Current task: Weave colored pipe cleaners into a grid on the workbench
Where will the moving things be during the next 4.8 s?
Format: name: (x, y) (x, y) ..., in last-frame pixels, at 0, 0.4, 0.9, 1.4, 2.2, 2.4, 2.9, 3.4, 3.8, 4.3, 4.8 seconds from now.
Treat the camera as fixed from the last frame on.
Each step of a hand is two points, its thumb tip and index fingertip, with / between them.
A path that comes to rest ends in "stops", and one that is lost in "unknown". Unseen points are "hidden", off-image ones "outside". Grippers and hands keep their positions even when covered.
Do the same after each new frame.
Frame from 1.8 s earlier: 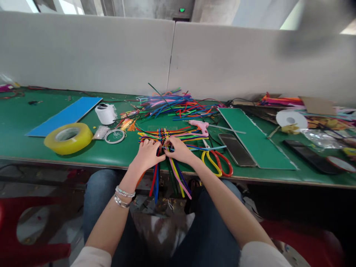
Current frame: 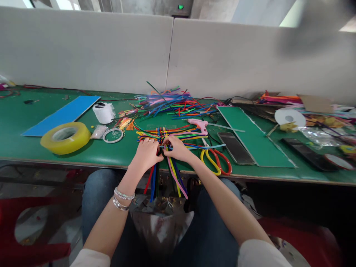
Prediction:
left hand: (161, 154)/(157, 150) (160, 154)/(155, 159) (164, 150)/(157, 157) (165, 157)/(158, 160) (160, 154)/(158, 152) (159, 150)/(157, 150) (160, 153)/(157, 150) (157, 151)/(156, 154) (159, 151)/(158, 153) (159, 151)/(157, 153) (159, 147)/(158, 147)

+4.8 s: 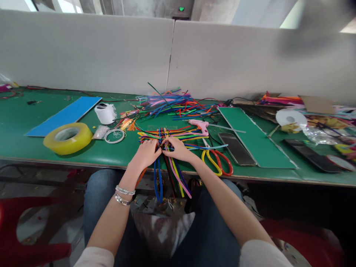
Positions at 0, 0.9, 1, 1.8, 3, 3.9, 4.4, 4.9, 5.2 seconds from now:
left hand: (160, 148)/(159, 148) (161, 144)/(159, 148) (159, 144)/(159, 147) (158, 150)/(153, 149) (158, 151)/(155, 157) (156, 155)/(153, 151) (148, 142)/(150, 151) (161, 157)/(156, 161) (158, 156)/(153, 157)

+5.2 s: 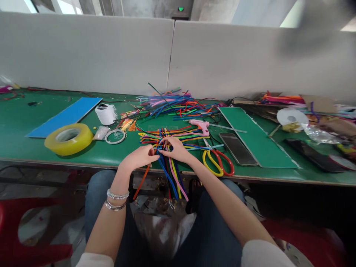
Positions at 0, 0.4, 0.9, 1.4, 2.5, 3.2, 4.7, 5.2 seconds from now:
left hand: (159, 156)/(153, 157) (154, 144)/(151, 147) (157, 145)/(154, 147) (154, 143)/(153, 147) (141, 139)/(138, 141) (153, 144)/(150, 146) (157, 145)/(153, 148) (157, 140)/(154, 140)
right hand: (159, 151)/(161, 144) (158, 153)/(161, 143) (159, 153)/(161, 143) (159, 153)/(157, 143) (160, 165)/(150, 161) (167, 146)/(166, 141) (156, 168)/(147, 162) (158, 168)/(147, 165)

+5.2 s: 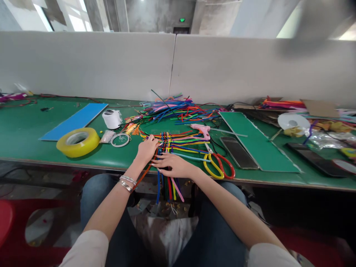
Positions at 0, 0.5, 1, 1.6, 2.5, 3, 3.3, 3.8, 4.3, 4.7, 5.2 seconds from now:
left hand: (160, 143)/(157, 144) (164, 150)/(166, 144) (159, 148)/(154, 147) (160, 147)/(157, 144) (156, 146)/(158, 145) (158, 148)/(157, 150) (159, 151)/(153, 152) (157, 151)/(153, 152) (160, 150)/(155, 153) (158, 146)/(154, 148) (158, 144)/(155, 145)
right hand: (161, 170)/(150, 167) (173, 148)/(173, 145) (174, 150)/(177, 152) (175, 146)/(177, 147) (175, 147)/(176, 149) (175, 146)/(177, 149) (175, 147)/(176, 149) (176, 147)/(177, 150) (176, 146)/(177, 150) (174, 146)/(176, 149) (173, 145)/(175, 147)

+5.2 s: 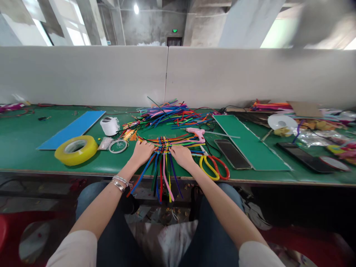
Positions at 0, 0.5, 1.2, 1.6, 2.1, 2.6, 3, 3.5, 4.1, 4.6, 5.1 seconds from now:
left hand: (155, 148)/(153, 149) (158, 151)/(156, 148) (161, 152)/(161, 149) (161, 152)/(160, 150) (161, 152)/(160, 150) (159, 154)/(162, 150) (165, 156)/(168, 149) (164, 152)/(163, 153) (164, 153)/(165, 153) (168, 155)/(168, 149) (166, 151)/(167, 150)
right hand: (170, 149)/(172, 151) (170, 150)/(172, 149) (167, 154)/(163, 146) (168, 156)/(163, 148) (168, 155)/(162, 149) (172, 155)/(165, 148) (169, 155)/(163, 149) (169, 155)/(164, 152) (172, 154)/(166, 149) stops

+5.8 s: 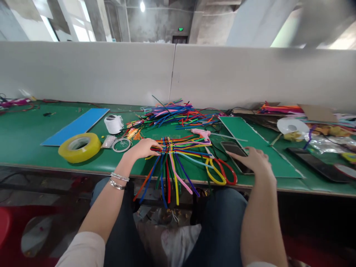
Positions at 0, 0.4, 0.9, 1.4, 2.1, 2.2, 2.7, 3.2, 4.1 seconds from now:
right hand: (228, 151)/(244, 148) (229, 154)/(250, 155) (229, 154)/(247, 154) (232, 149)/(246, 148) (165, 157)/(161, 148) (167, 157)/(162, 148) (230, 154)/(231, 142) (253, 167)/(262, 153) (240, 150)/(236, 144)

